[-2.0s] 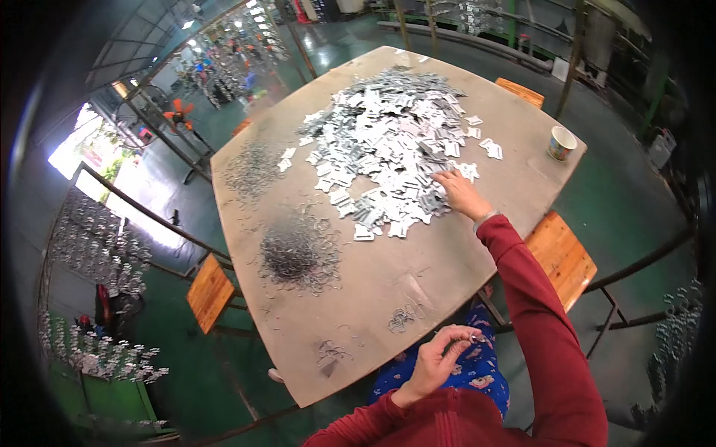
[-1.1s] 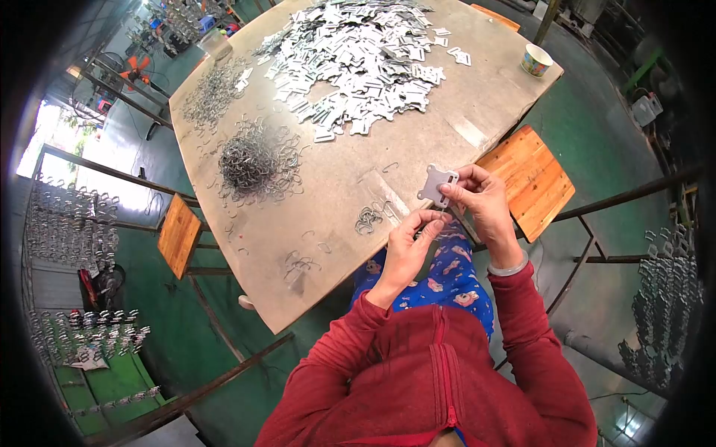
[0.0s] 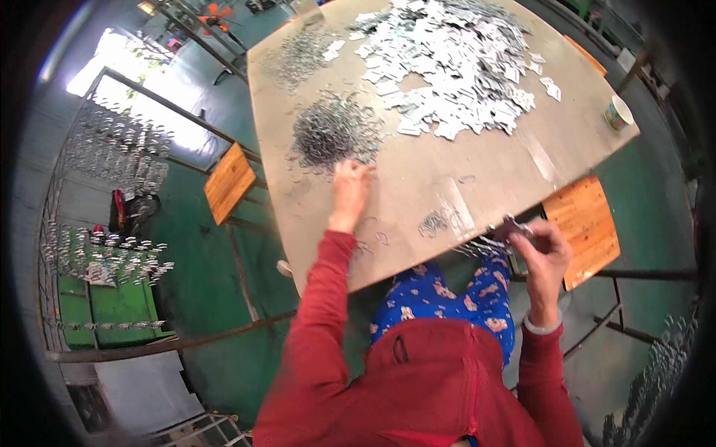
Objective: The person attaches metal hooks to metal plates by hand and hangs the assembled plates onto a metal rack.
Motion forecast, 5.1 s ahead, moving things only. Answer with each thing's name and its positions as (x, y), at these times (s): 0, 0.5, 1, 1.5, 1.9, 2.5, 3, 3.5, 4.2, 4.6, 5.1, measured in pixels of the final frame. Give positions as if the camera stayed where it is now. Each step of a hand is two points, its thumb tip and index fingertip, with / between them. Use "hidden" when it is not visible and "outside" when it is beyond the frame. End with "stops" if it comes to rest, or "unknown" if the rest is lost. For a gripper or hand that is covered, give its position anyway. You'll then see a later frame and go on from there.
chain of hooked metal plates: (483, 245) (489, 255) (497, 253) (498, 242) (516, 237) (507, 250) (510, 256) (484, 255) (513, 251) (518, 258) (535, 266)
slotted metal plate: hidden hidden hidden hidden hidden (510, 135) (514, 216) (514, 239) (526, 226) (533, 235) (545, 247)
small wire hook: hidden (461, 194) (495, 210) (501, 214) (516, 231) (507, 243) (513, 243) hidden hidden hidden hidden
left hand: (368, 176)/(372, 170) (457, 201)/(462, 199) (492, 218)/(496, 214) (497, 218)/(500, 213) (509, 238)/(512, 235) (498, 248)/(501, 244) (506, 251)/(509, 246) (445, 200)/(442, 183) (362, 148)/(363, 145) (530, 225)/(530, 223) (544, 239)/(547, 230)
right hand: (513, 236)/(522, 233) (510, 242)/(518, 238) (514, 242)/(522, 240) (510, 244)/(517, 241) (542, 175)/(531, 178) (514, 134)/(515, 129) (525, 218)/(527, 212) (527, 246)/(533, 238) (538, 231)/(539, 219) (538, 241)/(541, 233) (543, 253)/(549, 243)

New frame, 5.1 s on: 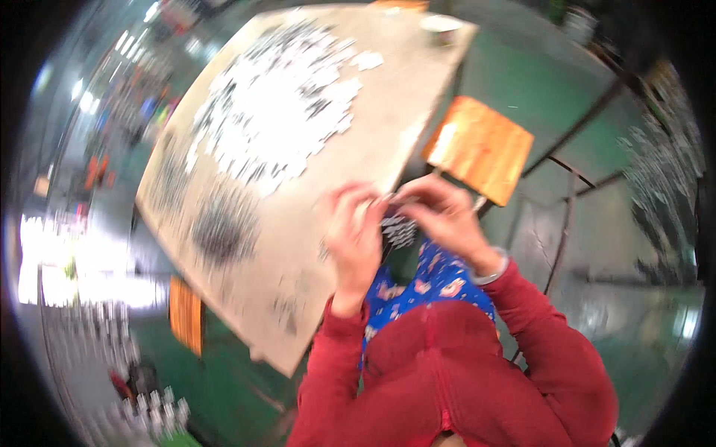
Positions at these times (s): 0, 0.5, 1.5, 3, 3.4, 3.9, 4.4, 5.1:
chain of hooked metal plates: (397, 228) (593, 283) hidden hidden hidden hidden hidden hidden
chain of hooked metal plates: hidden hidden hidden hidden (295, 171) (315, 219) (322, 241) (344, 223)
slotted metal plate: (394, 206) (609, 219) hidden hidden hidden hidden hidden hidden
small wire hook: hidden hidden hidden hidden (269, 237) (303, 208) (307, 236) hidden
left hand: (381, 201)/(375, 194) (519, 199)/(543, 165) (407, 245)/(410, 236) (256, 238)/(253, 237) (262, 240)/(269, 238) (297, 216)/(304, 211) (308, 244)/(309, 238) (341, 226)/(340, 220)
right hand: (405, 209)/(400, 197) (608, 208)/(628, 200) unknown

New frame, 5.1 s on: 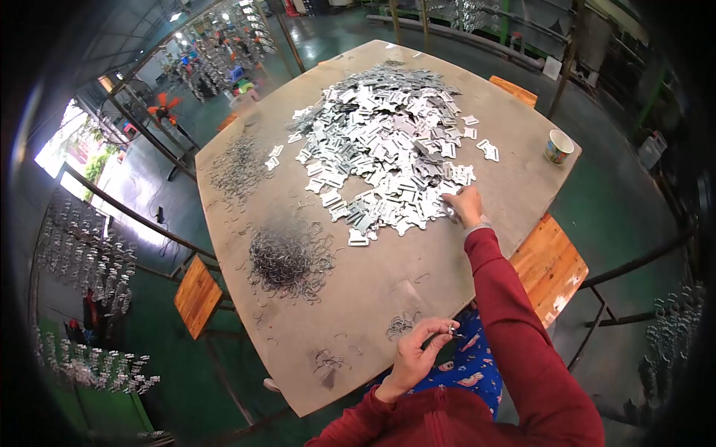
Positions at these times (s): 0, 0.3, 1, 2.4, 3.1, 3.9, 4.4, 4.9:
chain of hooked metal plates: (450, 334) (458, 328) (482, 325) (472, 342) hidden hidden hidden (466, 355)
slotted metal plate: (450, 207) (468, 229) (488, 308) (475, 333) hidden hidden hidden hidden
left hand: (446, 335)/(447, 330) (452, 317)/(456, 311) (479, 329)/(479, 322) (472, 328)/(475, 324) (455, 355)/(454, 347) (468, 371)/(463, 366) (475, 382)/(472, 376) (464, 353)/(462, 348)
right hand: (444, 195)/(456, 197) (473, 227)/(476, 225) (497, 310)/(499, 301) (486, 337)/(489, 329) (338, 231)/(334, 213) (401, 255)/(396, 242) (439, 256)/(436, 237) (477, 302)/(471, 295)

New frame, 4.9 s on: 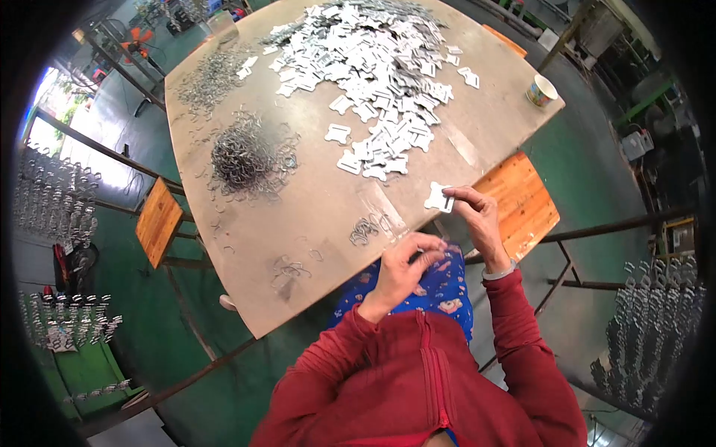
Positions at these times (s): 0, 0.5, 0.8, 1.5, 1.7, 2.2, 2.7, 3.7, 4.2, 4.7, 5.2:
chain of hooked metal plates: (441, 257) (441, 254) (429, 242) (428, 245) (429, 251) (443, 249) (443, 247) (438, 261) (430, 260) (439, 257) (402, 258)
slotted metal plate: (440, 198) (452, 209) (444, 227) (435, 230) (434, 235) (448, 237) (448, 238) hidden hidden hidden hidden
slotted metal plate: hidden hidden hidden hidden hidden hidden hidden (372, 169) (438, 197) (453, 210) (437, 236)
left hand: (439, 255)/(436, 248) (445, 245)/(444, 239) (421, 230)/(419, 217) (344, 148)/(343, 143) (342, 145)/(343, 141) (356, 142)/(354, 141) (442, 227)/(442, 224) (435, 255)/(434, 251) (428, 242)/(429, 237) (432, 240)/(434, 237) (362, 221)/(355, 208)
right hand: (453, 201)/(446, 194) (461, 215)/(464, 194) (458, 235)/(460, 218) (450, 237)/(449, 221) (450, 242)/(448, 226) (463, 243)/(461, 229) (460, 244)/(461, 231) (383, 155)/(367, 136) (444, 195)/(439, 178) (461, 204)/(459, 172) (448, 231)/(446, 220)

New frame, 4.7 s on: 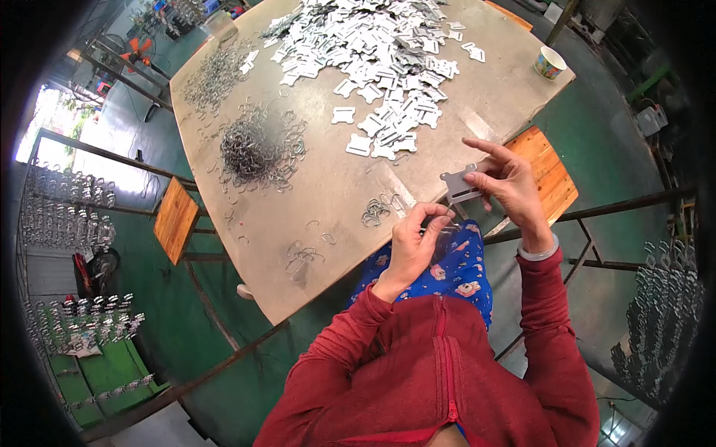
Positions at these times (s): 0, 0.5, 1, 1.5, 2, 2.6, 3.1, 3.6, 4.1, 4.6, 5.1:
chain of hooked metal plates: (450, 235) (411, 236) (425, 233) (442, 236) (439, 241) (445, 238) (444, 238) (448, 236) (415, 227) (421, 238) (427, 250)
slotted metal plate: (461, 184) (445, 212) (446, 213) (447, 216) hidden hidden hidden hidden hidden hidden hidden
slotted metal plate: hidden hidden hidden hidden hidden hidden (429, 153) (446, 184) (433, 206) (438, 206) (454, 225)
left hand: (442, 217)/(444, 214) (370, 201)/(361, 188) (293, 172)/(294, 170) (442, 211)/(444, 208) (442, 214)/(446, 208) (441, 230)/(440, 226) (440, 222)/(442, 217) (447, 219)/(447, 215) (345, 196)/(341, 185) (274, 178)/(274, 172) (291, 243)/(290, 239)
right hand: (468, 177)/(465, 145) (457, 207)/(454, 194) (462, 210)/(456, 197) (459, 217)/(454, 207) (455, 230)/(449, 200) (387, 138)/(373, 122) (441, 151)/(439, 141) (460, 186)/(455, 167) (450, 208)/(450, 193) (456, 210)/(454, 196) (470, 229)/(470, 211)

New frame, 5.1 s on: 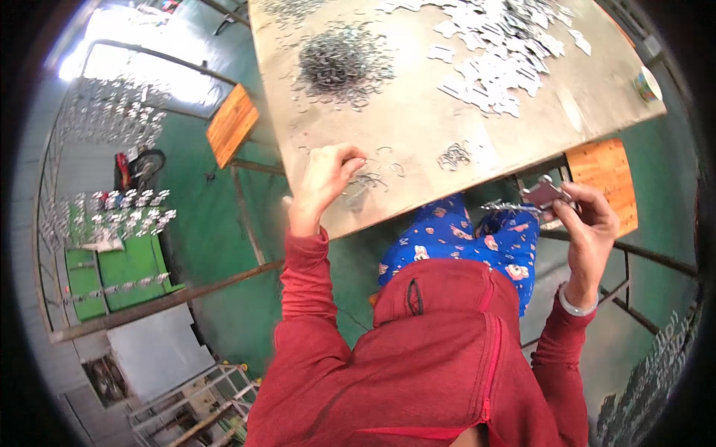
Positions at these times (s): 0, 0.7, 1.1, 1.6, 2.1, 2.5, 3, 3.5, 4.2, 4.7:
chain of hooked metal plates: (509, 210) (491, 201) (491, 193) (524, 209) (529, 210) (549, 207) (540, 207) (529, 203) (496, 190) (503, 199)
slotted metal plate: (544, 194) (548, 187) (550, 176) (544, 185) (542, 201) hidden hidden hidden hidden hidden
slotted metal plate: hidden hidden hidden hidden hidden hidden (498, 105) (539, 141) (528, 172) (525, 179)
left hand: (360, 161)/(360, 157) (306, 185)/(302, 184) (333, 107)/(328, 109) (376, 98)/(378, 93) (541, 179)/(542, 178) (545, 191)/(547, 187) (540, 197)/(541, 191) (533, 189)/(535, 183) (392, 111)/(389, 104) (387, 91)/(389, 89)
right hand: (558, 204)/(563, 186) (562, 193)/(566, 178) (565, 185)/(571, 169) (559, 195)/(562, 180) (556, 210)/(559, 196) (569, 199)/(566, 187) (497, 90)/(506, 63) (552, 144)/(551, 131) (542, 181)/(548, 170) (540, 188)/(545, 175)

